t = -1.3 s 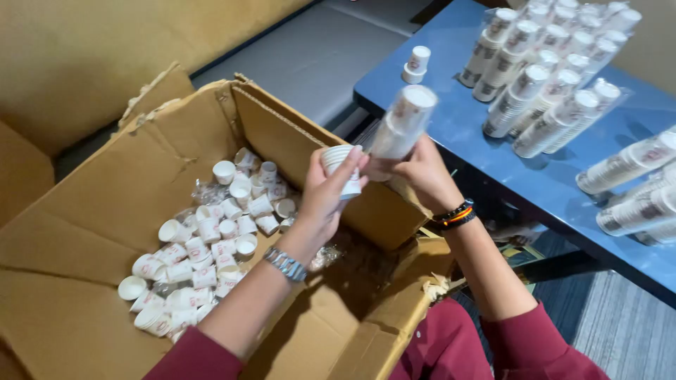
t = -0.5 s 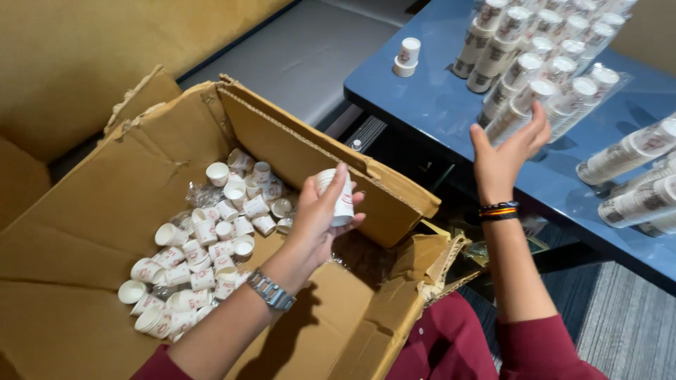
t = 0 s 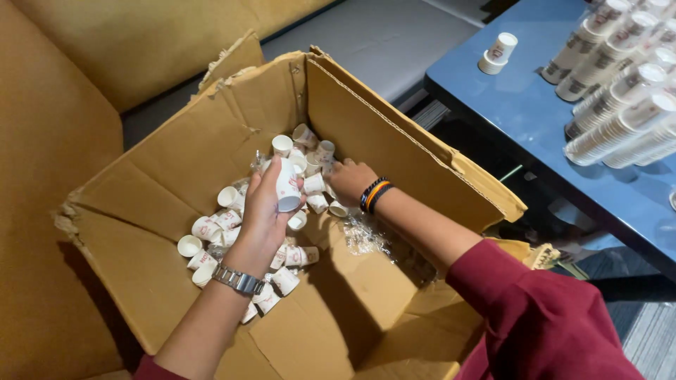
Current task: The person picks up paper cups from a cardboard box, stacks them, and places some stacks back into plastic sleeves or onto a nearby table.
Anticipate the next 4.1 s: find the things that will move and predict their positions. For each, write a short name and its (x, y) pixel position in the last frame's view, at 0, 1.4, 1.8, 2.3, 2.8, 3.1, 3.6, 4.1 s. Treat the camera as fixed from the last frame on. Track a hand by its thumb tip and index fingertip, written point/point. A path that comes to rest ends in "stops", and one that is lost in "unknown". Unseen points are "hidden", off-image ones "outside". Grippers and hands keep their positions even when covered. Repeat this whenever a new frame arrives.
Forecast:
stack of white paper cups: (285, 185) (304, 162) (311, 163) (317, 167) (316, 166) (322, 176) (309, 189) (306, 184)
left hand: (275, 159)/(281, 165) (322, 175)/(300, 144) (327, 180)/(308, 143) (331, 183)/(318, 145) (329, 182)/(316, 144) (334, 189)/(328, 151) (313, 203)/(306, 172) (310, 199)/(303, 169)
right hand: (338, 187)/(331, 179) (343, 153)/(345, 142) (342, 162)/(342, 150) (341, 169)/(342, 151) (341, 169)/(343, 147) (341, 171)/(338, 154) (331, 259)/(324, 255) (300, 233)/(299, 228)

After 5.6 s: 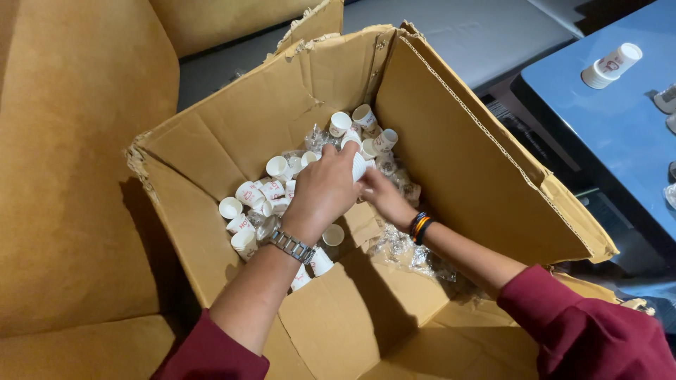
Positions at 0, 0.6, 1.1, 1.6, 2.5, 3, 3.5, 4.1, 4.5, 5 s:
stack of white paper cups: (357, 168) (360, 165) (366, 165) (361, 159) (359, 164) (359, 163) (358, 164) (361, 169) (374, 169) (367, 161)
white paper cup: hidden hidden hidden hidden hidden hidden hidden (373, 182) (390, 148) hidden
left hand: (359, 187)/(350, 152) (359, 185)/(349, 148) (364, 187)/(364, 125) (360, 177)/(353, 135) (366, 182)/(354, 148) (366, 179)/(352, 142) (363, 181)/(351, 146) (363, 208)/(362, 149) (385, 188)/(370, 141) (373, 178)/(363, 139)
right hand: (356, 188)/(351, 177) (373, 195)/(366, 192) (381, 157)/(373, 142) (334, 235)/(334, 222) (385, 138)/(369, 147) (386, 213)/(385, 203) (369, 198)/(368, 193) (387, 185)/(390, 189) (401, 155)/(398, 152) (366, 234)/(364, 233)

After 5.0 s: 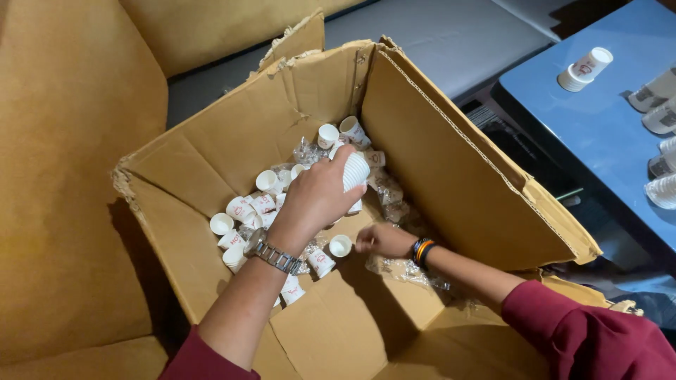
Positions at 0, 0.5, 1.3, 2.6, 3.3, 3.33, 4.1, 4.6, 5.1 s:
stack of white paper cups: (355, 172) (357, 170) (349, 167) (338, 165) (346, 173) (346, 174) (344, 168) (340, 162) (337, 161)
white paper cup: (340, 246) (352, 234) hidden hidden hidden hidden hidden hidden hidden
left hand: (361, 189)/(349, 151) (369, 188)/(351, 148) (356, 185)/(342, 139) (343, 183)/(332, 145) (347, 196)/(339, 151) (347, 196)/(339, 149) (349, 190)/(331, 131) (343, 185)/(328, 130) (339, 184)/(326, 131)
right hand: (360, 244)/(358, 243) (364, 239)/(354, 237) (360, 224)/(351, 220) (368, 173)/(363, 167) (367, 162)/(360, 150) (373, 169)/(362, 155) (354, 146)/(345, 153) (359, 205)/(361, 202) (357, 182)/(354, 175)

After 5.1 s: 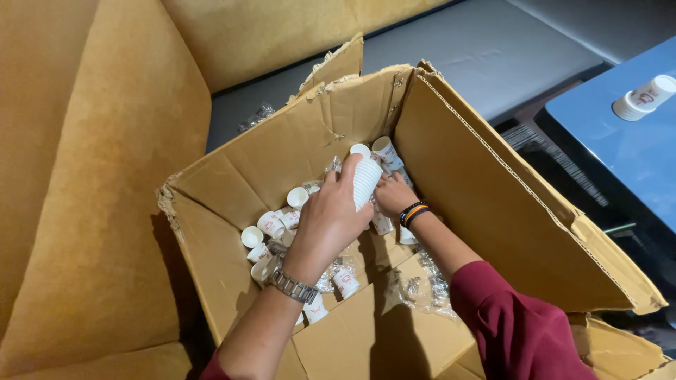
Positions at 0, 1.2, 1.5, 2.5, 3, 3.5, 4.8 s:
stack of white paper cups: (364, 183) (372, 191) (371, 189) (391, 193) (394, 224) (375, 204) (394, 211)
clear plastic sleeve: hidden hidden hidden (425, 297) (425, 297) (407, 280) (378, 146)
white paper cup: hidden hidden (390, 235) (407, 159) hidden hidden hidden
left hand: (365, 206)/(355, 152) (379, 214)/(369, 159) (377, 212)/(366, 157) (401, 216)/(397, 161) (413, 209)/(408, 164) (390, 182)/(374, 151) (405, 192)/(381, 156)
right hand: (381, 199)/(378, 192) (404, 241)/(396, 234) (404, 238)/(402, 232) (418, 158)/(418, 166) (401, 239)/(421, 168) (419, 287)/(407, 278) (389, 238)/(416, 178)

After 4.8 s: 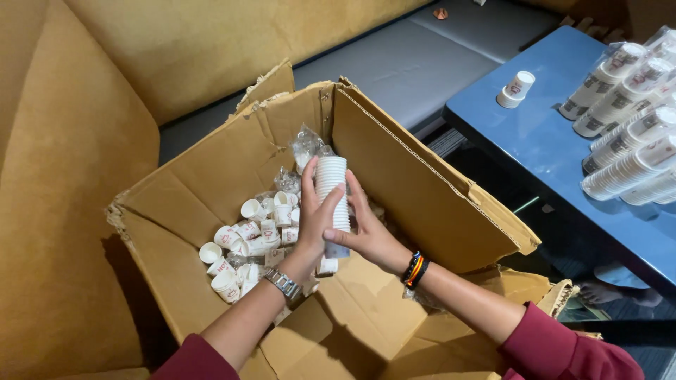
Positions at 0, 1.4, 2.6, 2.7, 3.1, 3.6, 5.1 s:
stack of white paper cups: (334, 205) (409, 157) (360, 254) (362, 248) (358, 212) (362, 192) (332, 195)
clear plastic sleeve: (309, 148) (331, 177) (359, 154) (353, 151) (312, 139) (323, 150) (325, 190)
left hand: (339, 186)/(315, 157) (334, 184)/(297, 170) (341, 185)/(354, 179) (345, 185)/(360, 184) (332, 169)/(349, 169) (346, 184)/(362, 188) (308, 162)/(322, 163)
right hand: (331, 230)/(350, 174) (373, 190)/(392, 148) (348, 251)/(358, 234) (354, 243)/(361, 230) (357, 233)/(360, 208) (357, 214)/(367, 182) (358, 208)/(353, 192)

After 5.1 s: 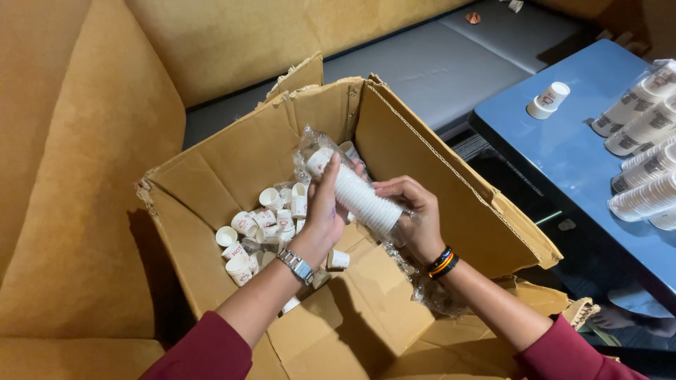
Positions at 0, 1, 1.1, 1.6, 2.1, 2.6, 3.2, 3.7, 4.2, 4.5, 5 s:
stack of white paper cups: (355, 193) (385, 203) (384, 206) (355, 230) (361, 244) (378, 279) (382, 191) outside outside (674, 196) (674, 196)
clear plastic sleeve: (349, 188) (409, 210) (407, 209) (358, 223) (361, 244) (378, 279) (381, 189) outside outside (674, 196) (674, 196)
left hand: (335, 158)/(348, 161) (379, 228)/(406, 185) (379, 212)/(404, 189) (381, 207)/(370, 187) (386, 206)/(372, 190) (381, 216)/(375, 236) (356, 207)/(358, 206) (655, 225)/(642, 203) outside/(668, 217) (671, 233)/(662, 229) (397, 173)/(401, 166)
right hand: (380, 208)/(377, 192) (393, 198)/(391, 188) (388, 201)/(383, 192) (401, 182)/(399, 179) (377, 222)/(373, 203) (377, 224)/(370, 212) (375, 215)/(385, 169) (651, 224)/outside (658, 225)/outside (652, 231)/(663, 236) (420, 200)/(420, 175)

